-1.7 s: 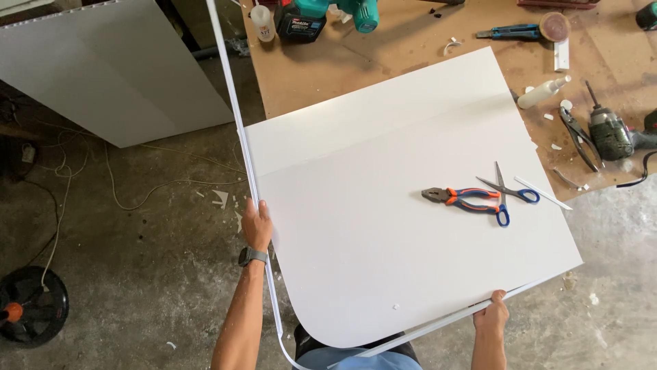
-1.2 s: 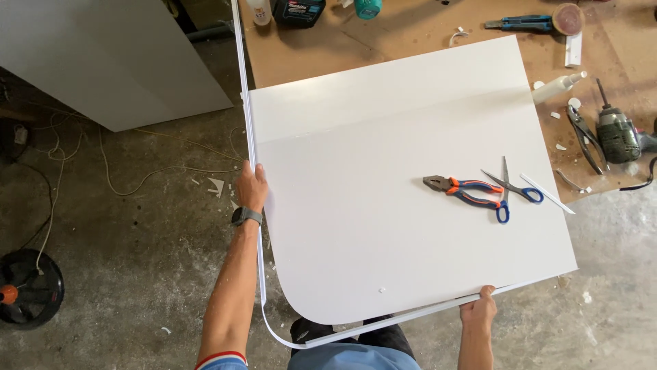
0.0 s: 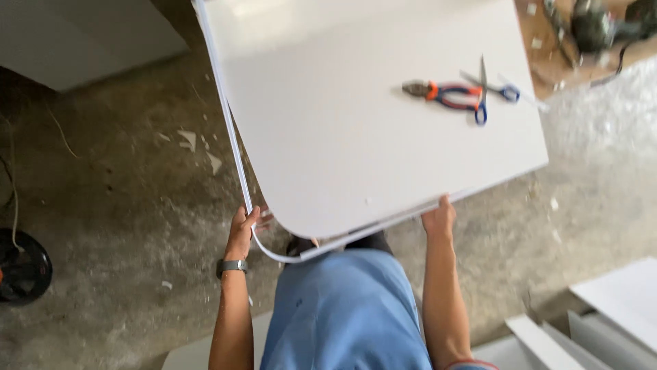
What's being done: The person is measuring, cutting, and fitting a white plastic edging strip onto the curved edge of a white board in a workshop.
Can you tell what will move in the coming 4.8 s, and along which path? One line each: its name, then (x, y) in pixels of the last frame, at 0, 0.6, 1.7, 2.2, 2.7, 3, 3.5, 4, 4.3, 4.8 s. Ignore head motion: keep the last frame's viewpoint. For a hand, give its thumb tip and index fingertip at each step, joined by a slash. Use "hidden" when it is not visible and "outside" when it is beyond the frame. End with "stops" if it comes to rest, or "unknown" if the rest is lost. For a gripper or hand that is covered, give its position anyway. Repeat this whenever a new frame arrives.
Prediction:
long white plastic edging strip: (261, 247) (267, 248) (259, 250) (249, 254) (257, 275) (257, 265) (268, 258) (269, 258) (257, 271) (258, 278)
left hand: (256, 207)/(255, 195) (248, 217)/(258, 215) (273, 239)/(272, 229) (295, 254)/(291, 250) (288, 267)/(290, 262) (296, 259)/(292, 253) (300, 259)/(290, 255) (301, 261)/(293, 261) (300, 269)/(295, 263) (288, 272)/(292, 267)
right hand: (446, 193)/(437, 182) (378, 218)/(373, 209) (440, 203)/(437, 194) (453, 193)/(446, 183) (505, 161)/(508, 159) (517, 175)/(517, 170) (528, 185)/(521, 180) (524, 177)/(514, 174) (528, 181)/(513, 173) (524, 169)/(522, 163)

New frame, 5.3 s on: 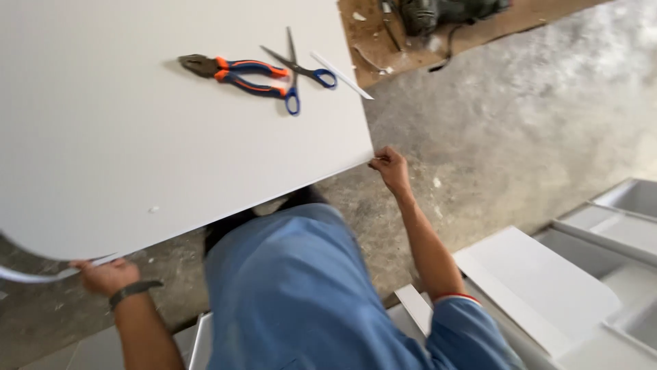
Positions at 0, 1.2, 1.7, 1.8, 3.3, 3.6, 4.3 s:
long white plastic edging strip: (23, 277) (30, 257) (39, 254) (45, 254) (52, 256) (45, 265) (76, 287)
left hand: (75, 268)/(95, 257) (101, 254)/(74, 267) (111, 250)/(83, 263) (114, 249)/(86, 263) (107, 254)/(96, 260) (108, 259)/(108, 253) (86, 279)/(102, 284)
right hand: (373, 162)/(375, 161) (393, 158)/(391, 152) (400, 161)/(390, 154) (400, 161)/(389, 155) (396, 150)/(386, 149) (388, 153)/(381, 149) (382, 154)/(377, 146)

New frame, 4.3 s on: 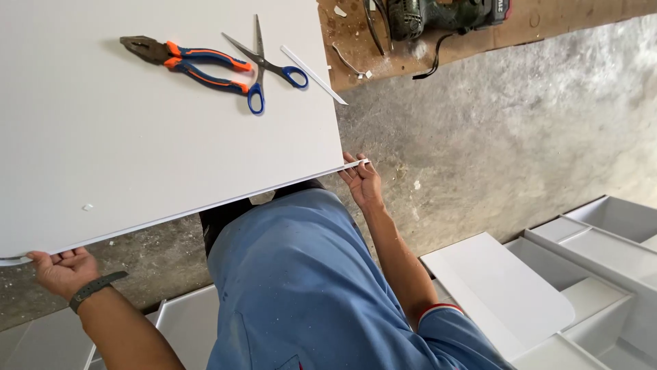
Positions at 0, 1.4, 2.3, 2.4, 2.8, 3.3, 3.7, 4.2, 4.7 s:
long white plastic edging strip: (8, 262) (5, 217) (8, 201) (11, 199) (17, 199) (5, 203) (9, 206) stops
left hand: (28, 252)/(46, 259) (62, 223)/(61, 217) (61, 212)/(68, 205) (60, 211)/(71, 206) (72, 209)/(81, 204) (60, 212)/(70, 204) (65, 212)/(75, 203) (80, 210)/(83, 203) (77, 210)/(79, 203)
right hand: (362, 161)/(358, 152) (415, 150)/(409, 147) (77, 210)/(100, 217) (82, 209)/(102, 216) (97, 206)/(105, 214) (90, 202)/(98, 218) (98, 204)/(109, 214) (103, 207)/(105, 217) (98, 208)/(98, 222)

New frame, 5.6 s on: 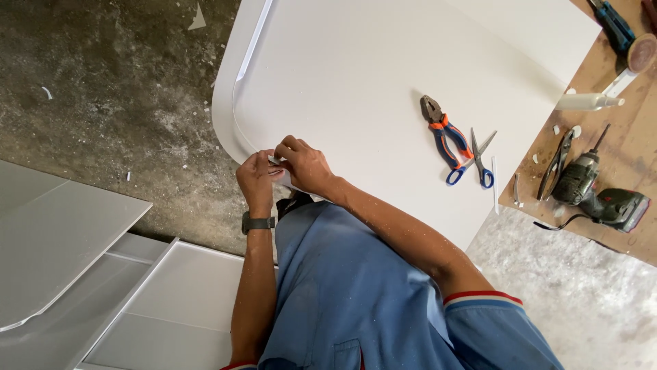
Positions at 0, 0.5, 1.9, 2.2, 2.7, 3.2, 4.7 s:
short white plastic offcut: hidden hidden hidden (274, 154) (286, 131) stops
left hand: (264, 150)/(276, 153) (261, 149)/(276, 156) (264, 149)/(277, 154) (264, 149)/(276, 154) (264, 150)/(273, 151) (265, 150)/(275, 152) (303, 173)/(259, 162)
right hand: (281, 164)/(279, 158) (294, 175)/(287, 164) (315, 184)/(289, 162) (295, 179)/(283, 165) (290, 175)/(282, 158) (281, 169)/(282, 160) (277, 163)/(264, 155)

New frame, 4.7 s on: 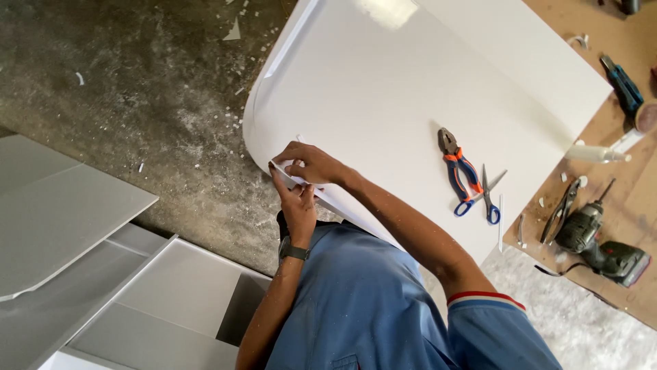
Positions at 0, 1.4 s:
left hand: (310, 182)/(270, 168) (285, 168)/(292, 169)
right hand: (287, 171)/(275, 161) (311, 190)/(313, 198)

